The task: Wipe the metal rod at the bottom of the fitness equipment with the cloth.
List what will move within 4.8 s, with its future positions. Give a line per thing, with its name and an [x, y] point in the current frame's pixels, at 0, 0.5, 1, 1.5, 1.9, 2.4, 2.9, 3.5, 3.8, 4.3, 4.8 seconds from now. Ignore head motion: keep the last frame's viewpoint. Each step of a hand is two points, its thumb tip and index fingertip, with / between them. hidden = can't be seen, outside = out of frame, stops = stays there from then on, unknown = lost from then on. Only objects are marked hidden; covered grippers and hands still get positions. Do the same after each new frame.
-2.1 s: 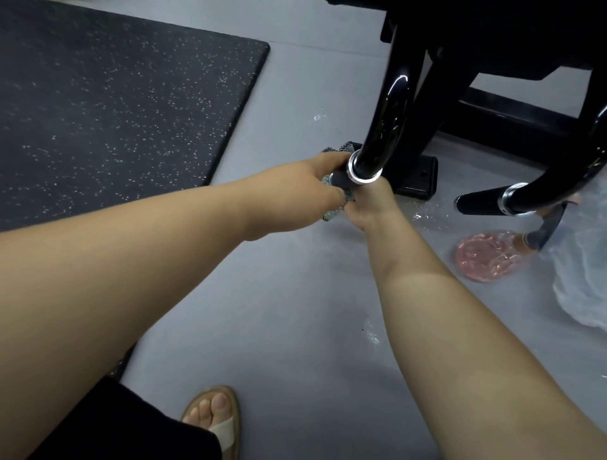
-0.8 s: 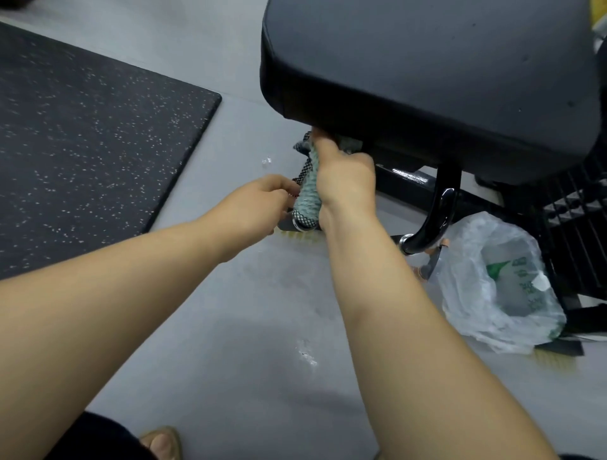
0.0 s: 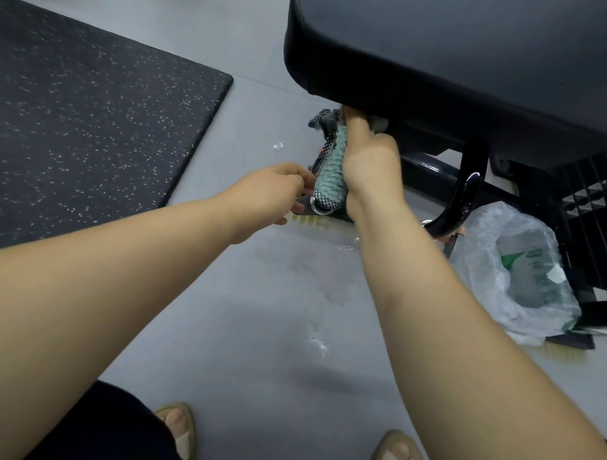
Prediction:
teal cleaning cloth: [331, 169] [347, 215] [334, 207] [319, 215] [318, 217] [322, 223] [310, 225] [297, 193] [306, 240] [344, 273] [367, 280]
pink spray bottle: [449, 242] [449, 242] [449, 242] [449, 242] [449, 242] [449, 242] [449, 242] [449, 242] [449, 242] [449, 242] [449, 273]
left hand: [293, 190]/[321, 186] [303, 188]/[326, 181] [299, 172]/[315, 160] [324, 169]/[349, 178] [317, 162]/[329, 184] [314, 169]/[323, 196] [302, 224]/[329, 201] [307, 231]/[325, 193] [295, 230]/[305, 213] [349, 253]/[355, 259] [380, 262]/[379, 264]
right hand: [345, 105]/[336, 136] [330, 206]/[343, 203] [376, 146]/[321, 162] [352, 186]/[334, 171] [362, 157]/[322, 156] [326, 167]/[303, 186] [304, 179]/[286, 195] [301, 190]/[292, 198] [302, 203]/[290, 213] [359, 257]/[350, 261] [414, 252]/[450, 236]

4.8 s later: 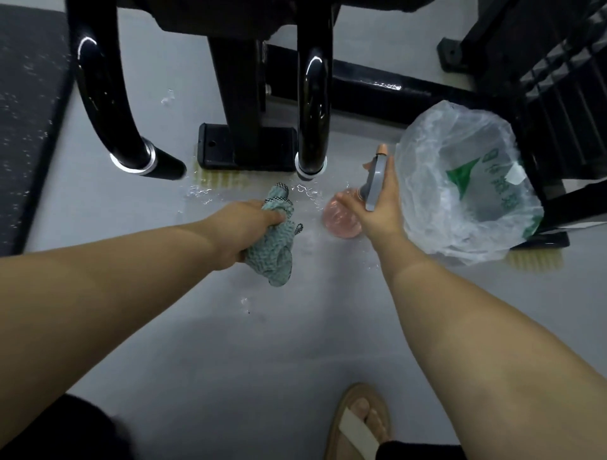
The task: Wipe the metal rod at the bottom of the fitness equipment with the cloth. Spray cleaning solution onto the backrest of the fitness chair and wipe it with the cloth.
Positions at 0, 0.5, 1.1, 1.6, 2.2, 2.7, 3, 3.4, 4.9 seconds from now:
teal cleaning cloth: [274, 240] [238, 252] hidden hidden hidden hidden hidden hidden outside
pink spray bottle: [351, 211] [325, 270] hidden hidden hidden hidden hidden hidden hidden
left hand: [285, 214]/[287, 216] [238, 244]/[244, 236] unknown
right hand: [334, 190]/[381, 160] [343, 211]/[358, 203] unknown

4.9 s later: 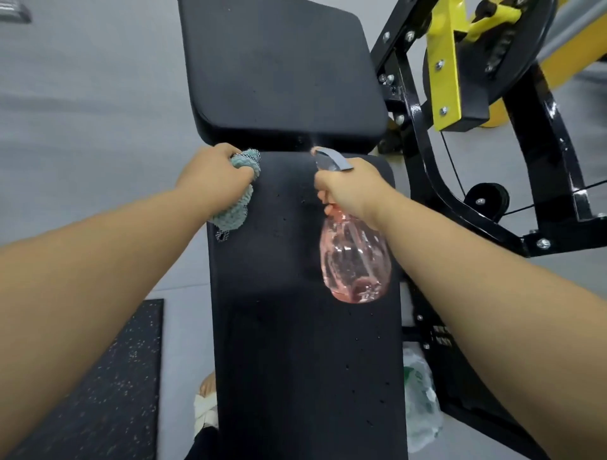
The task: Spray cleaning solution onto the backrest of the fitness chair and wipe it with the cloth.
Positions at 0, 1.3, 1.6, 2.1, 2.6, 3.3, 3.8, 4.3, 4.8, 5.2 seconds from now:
teal cleaning cloth: [239, 194] [261, 187] [263, 187] [264, 186] [288, 200] [219, 203] [287, 183] [326, 186] [369, 201] [315, 227]
pink spray bottle: [352, 242] [324, 89] [324, 68] [325, 67] [318, 99] stops
left hand: [244, 165]/[244, 154] [252, 161]/[255, 149] [253, 161]/[256, 150] [256, 161]/[256, 150] [273, 190]/[295, 182] [239, 247]/[199, 209] [236, 246]/[197, 206] stops
right hand: [317, 182]/[319, 186] [304, 95]/[334, 68] [300, 40]/[342, 49] [297, 84]/[356, 67] [273, 201]/[287, 176] [222, 214]/[233, 204] [255, 168]/[269, 146] [300, 158]/[317, 140] [362, 199]/[371, 180] [308, 232]/[296, 211]

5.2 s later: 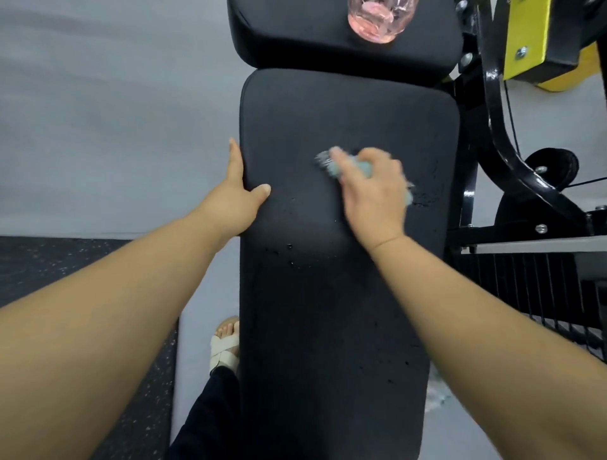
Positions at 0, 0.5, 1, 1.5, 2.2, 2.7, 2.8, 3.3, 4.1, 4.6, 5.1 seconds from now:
teal cleaning cloth: [358, 170] [287, 209] [368, 254] [421, 235] [425, 167] [403, 186] [440, 152] [421, 266] [380, 245] [380, 215] [376, 189]
left hand: [267, 181]/[232, 134] [229, 224]/[227, 207] [355, 221]/[349, 152] [365, 238]/[345, 158] [364, 237]/[344, 159] [365, 236]/[345, 158] [364, 236]/[345, 157] [363, 237]/[347, 157] [269, 312]/[238, 267] [269, 301]/[237, 261] [269, 300]/[236, 259]
right hand: [349, 175]/[340, 148] [283, 211]/[260, 198] [356, 256]/[342, 244] [410, 242]/[410, 214] [412, 170]/[405, 146] [398, 190]/[383, 167] [427, 158]/[420, 128] [412, 272]/[409, 244] [366, 236]/[377, 211] [362, 208]/[370, 182] [362, 182]/[363, 152]

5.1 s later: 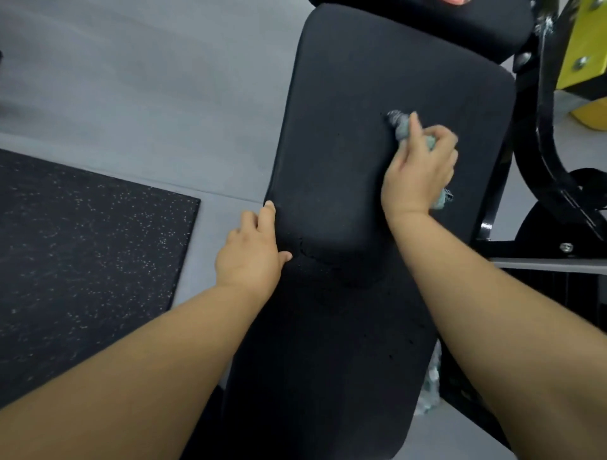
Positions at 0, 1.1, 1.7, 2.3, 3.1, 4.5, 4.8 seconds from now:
teal cleaning cloth: [419, 152] [441, 233] [413, 270] [301, 217] [303, 258] [438, 301] [317, 301]
left hand: [288, 245]/[263, 196] [286, 246]/[262, 196] [246, 299]/[280, 261] [230, 312]/[246, 283] [235, 302]/[246, 277] [286, 353]/[282, 298] [283, 351]/[283, 298]
right hand: [406, 141]/[413, 111] [425, 228]/[436, 201] [393, 254]/[409, 235] [288, 217]/[274, 195] [286, 258]/[284, 228] [423, 293]/[435, 268] [306, 304]/[299, 274]

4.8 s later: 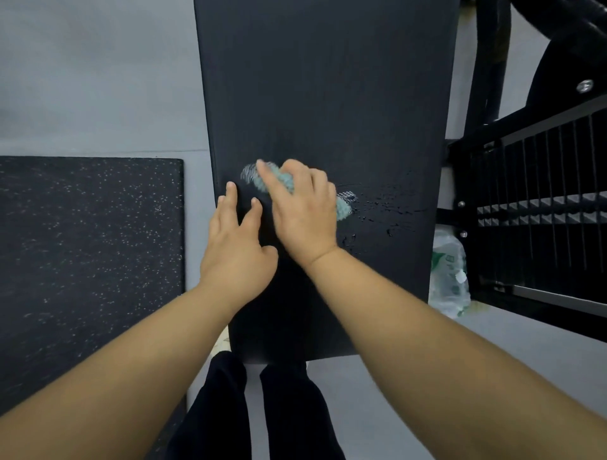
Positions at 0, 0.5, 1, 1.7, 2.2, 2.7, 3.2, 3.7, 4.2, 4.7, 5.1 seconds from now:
teal cleaning cloth: [292, 188] [333, 213] [372, 265] [339, 209] [271, 204] [279, 249] [335, 277] [389, 308] [415, 268] [327, 320] [384, 305]
left hand: [264, 240]/[255, 190] [302, 241]/[288, 190] [308, 252]/[297, 196] [242, 252]/[228, 208] [212, 242]/[215, 222] [212, 236]/[215, 220] [306, 278]/[298, 248] [330, 313]/[331, 262] [331, 316]/[337, 265] [263, 332]/[255, 291] [249, 339]/[235, 296]
right hand: [281, 192]/[266, 163] [318, 219]/[301, 196] [356, 270]/[348, 244] [321, 215]/[303, 192] [262, 211]/[234, 192] [266, 260]/[239, 243] [314, 283]/[305, 258] [369, 316]/[373, 288] [400, 277]/[411, 251] [306, 317]/[316, 290] [367, 310]/[373, 284]

